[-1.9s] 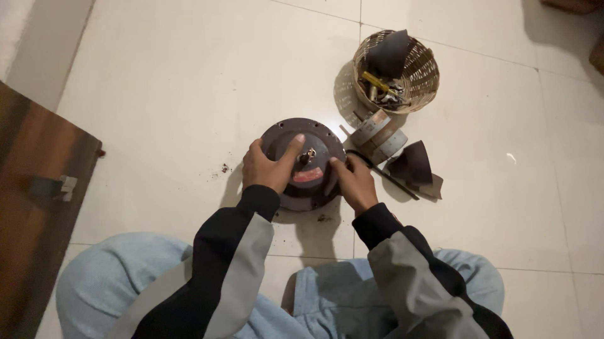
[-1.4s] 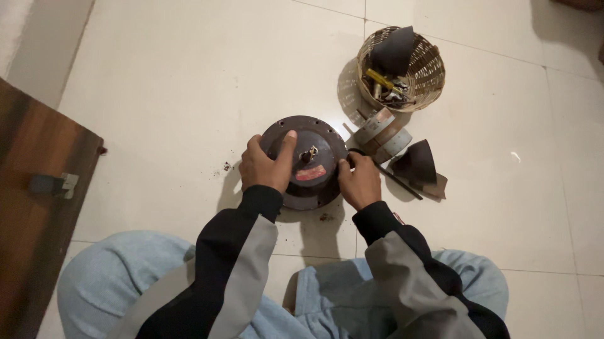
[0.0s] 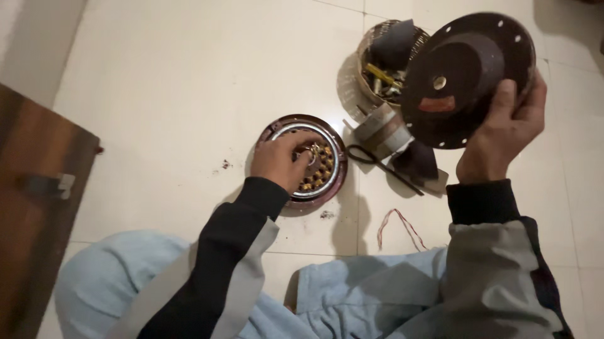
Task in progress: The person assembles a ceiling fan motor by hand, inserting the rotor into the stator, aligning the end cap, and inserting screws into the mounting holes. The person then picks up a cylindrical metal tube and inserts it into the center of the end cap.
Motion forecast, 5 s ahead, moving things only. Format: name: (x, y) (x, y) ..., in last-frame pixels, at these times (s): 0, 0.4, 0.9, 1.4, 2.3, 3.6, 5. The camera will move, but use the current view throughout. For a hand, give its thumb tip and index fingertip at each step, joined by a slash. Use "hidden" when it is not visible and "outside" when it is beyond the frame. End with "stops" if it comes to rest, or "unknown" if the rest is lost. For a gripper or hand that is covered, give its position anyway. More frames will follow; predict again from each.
dark brown motor end cap with red label: (467, 81) (401, 149) (407, 184) (435, 200) stops
fan motor body with copper coils and shaft: (301, 162) (289, 183) (295, 199) (303, 193) (301, 196) (304, 200) (308, 194)
left hand: (308, 156)/(316, 142) (299, 180)/(304, 165) (307, 190)/(303, 176) (316, 193)/(314, 179) (310, 191)/(308, 177) (323, 192)/(319, 177) (316, 183)/(312, 169)
right hand: (507, 86)/(515, 62) (413, 143)/(408, 131) (401, 177)/(397, 160) (346, 195)/(345, 191) (346, 185)/(349, 180) (303, 271)/(302, 288) (354, 217)/(337, 233)

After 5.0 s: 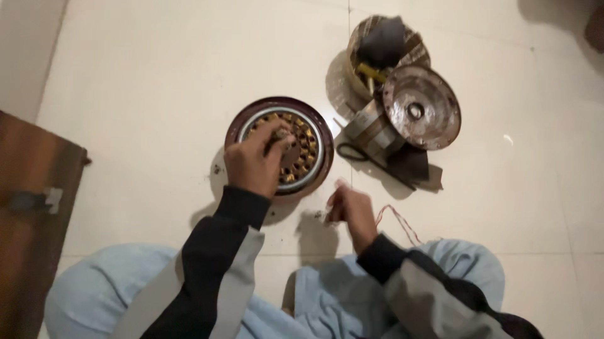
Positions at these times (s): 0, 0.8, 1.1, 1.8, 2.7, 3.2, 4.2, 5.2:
fan motor body with copper coils and shaft: (279, 149) (326, 164) (340, 159) (316, 159) (354, 167) (357, 168) (391, 173) (389, 175)
left hand: (290, 138)/(284, 122) (293, 120)/(289, 102) (290, 113)/(290, 101) (312, 128)/(307, 111) (352, 129)/(353, 136) (202, 35)/(227, 122) (249, 50)/(259, 121) (248, 88)/(274, 153)
right hand: (341, 183)/(324, 204) (368, 172)/(328, 146) (308, 219)/(336, 163) (326, 166)/(298, 147) (400, 187)/(372, 130) (387, 227)/(381, 143) (429, 233)/(397, 142) (449, 152)/(379, 132)

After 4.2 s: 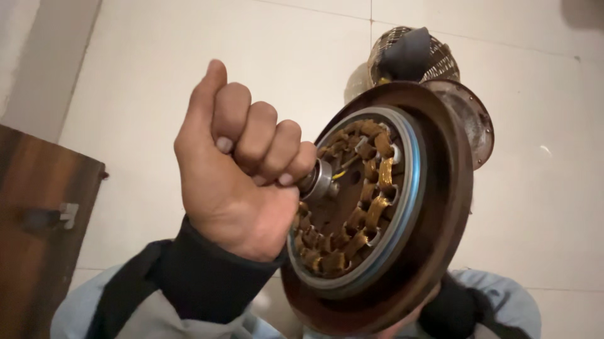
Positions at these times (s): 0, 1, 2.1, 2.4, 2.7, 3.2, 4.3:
fan motor body with copper coils and shaft: (373, 207) (376, 206) outside outside hidden hidden hidden
left hand: (209, 67)/(218, 145) (210, 108)/(237, 180) (506, 297)/outside outside unknown
right hand: (421, 279)/(388, 168) (447, 183)/(374, 153) outside outside/(519, 314) unknown

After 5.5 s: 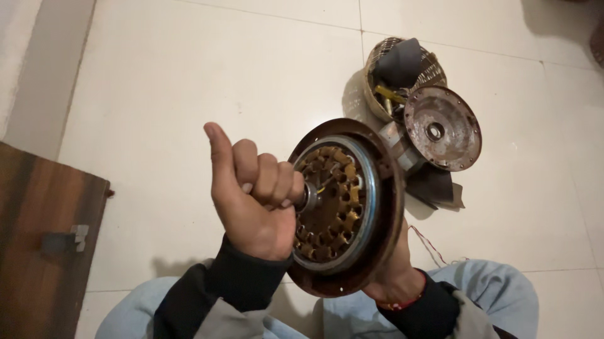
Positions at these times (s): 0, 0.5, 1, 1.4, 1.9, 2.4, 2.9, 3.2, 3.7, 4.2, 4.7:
fan motor body with copper coils and shaft: (340, 207) (318, 181) (356, 216) (358, 213) (341, 182) (322, 191) (321, 196) (328, 201) (322, 201) (323, 201) (318, 198)
left hand: (198, 125)/(238, 184) (168, 129)/(209, 171) (248, 152)/(278, 192) (254, 145)/(284, 189) (346, 128)/(342, 169) (345, 142)/(338, 180) (361, 157)/(351, 184) (353, 195)/(343, 183) (345, 193)/(325, 184) (336, 197)/(327, 178) (342, 195)/(334, 179)
right hand: (399, 198)/(340, 181) (442, 168)/(388, 156) (463, 170)/(409, 153) (403, 163)/(369, 179) (398, 197)/(380, 187) (366, 194)/(357, 199) (363, 199)/(357, 197) (380, 201)/(375, 197) (380, 207)/(373, 203) (375, 209)/(372, 202) (356, 205)/(353, 217)

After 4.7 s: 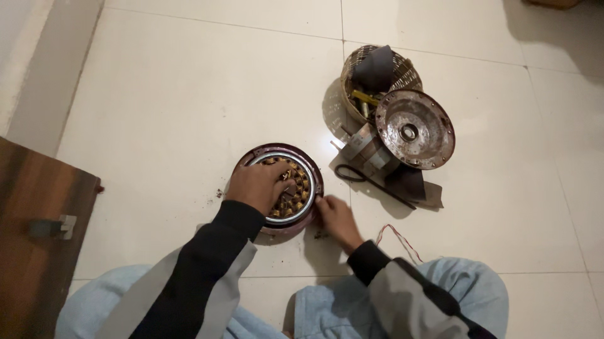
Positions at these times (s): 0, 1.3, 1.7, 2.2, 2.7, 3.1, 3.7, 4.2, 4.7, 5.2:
dark brown motor end cap with red label: (414, 129) (414, 129) (414, 129) (415, 126) (420, 105) (324, 122) (267, 137) (270, 137) (239, 132) (233, 134)
fan motor body with copper coils and shaft: (277, 188) (289, 176) (292, 177) stops
wicker basket: (380, 86) (380, 86) (380, 86) (380, 86) (380, 86) (380, 86) (380, 86) (379, 58) (329, 81) (407, 61)
dark cone-shaped fan canopy: (374, 69) (374, 69) (374, 69) (374, 69) (374, 69) (374, 69) (374, 69) (363, 41) (301, 110) (292, 106)
yellow-handled screwdriver: (366, 98) (366, 98) (366, 98) (366, 98) (366, 98) (366, 98) (366, 98) (359, 83) (350, 110) (340, 142)
bunch of screws and small hardware: hidden hidden hidden hidden (379, 107) (379, 107) (379, 107) (382, 82) (330, 119) (298, 112)
left hand: (293, 182)/(287, 168) (298, 171)/(296, 163) (303, 174)/(305, 164) (311, 169)/(310, 164) (286, 143)/(284, 142) (254, 122)/(246, 106) (208, 113)/(230, 115) (207, 119)/(223, 121) (178, 131)/(193, 129) (172, 136)/(186, 134)
right hand: (317, 196)/(317, 210) (340, 187)/(334, 195) (321, 212)/(318, 228) (399, 163)/(400, 136) (435, 126)/(430, 116) (371, 152)/(365, 134) (411, 98)/(435, 95) (404, 85)/(399, 76) (379, 101)/(373, 65) (432, 91)/(460, 61)

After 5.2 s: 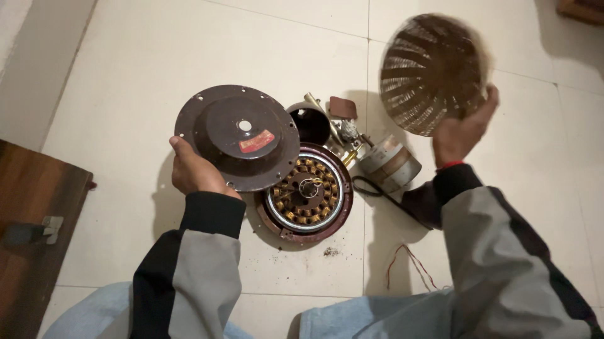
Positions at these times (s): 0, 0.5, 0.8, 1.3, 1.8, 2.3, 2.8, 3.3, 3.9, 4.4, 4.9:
dark brown motor end cap with red label: (237, 137) (252, 142) (263, 143) (207, 117) (228, 124) (231, 122) (239, 125) (242, 122) (239, 128) (231, 129) (229, 129)
wicker basket: (434, 75) (489, 112) (484, 117) stops
dark cone-shaped fan canopy: (309, 123) (309, 123) (309, 123) (309, 123) (357, 78) (393, 109) stops
cylindrical metal tube: (315, 104) (315, 104) (315, 104) (315, 104) (315, 104) (315, 104) (321, 109) (300, 95) hidden hidden hidden
crumpled grey scrap: (347, 130) (347, 130) (347, 130) (347, 130) (347, 130) (347, 130) hidden hidden (339, 121) (317, 99) (273, 79)
left hand: (171, 140)/(187, 136) (187, 140)/(207, 140) (198, 138)/(215, 136) (133, 143)/(155, 128) (157, 143)/(179, 129) (161, 143)/(181, 131) (170, 143)/(193, 131) (174, 144)/(196, 130) (172, 147)/(195, 131) (162, 146)/(183, 129) (160, 145)/(182, 127)
right hand: (455, 109)/(490, 80) (459, 123)/(442, 134) (382, 113)/(378, 119) (323, 120)/(338, 95) (372, 92)/(369, 96) (398, 96)/(410, 86) (329, 127)/(331, 111) (319, 116)/(320, 109) (342, 129)/(348, 110) (334, 96)/(331, 104) (354, 147)/(358, 139)

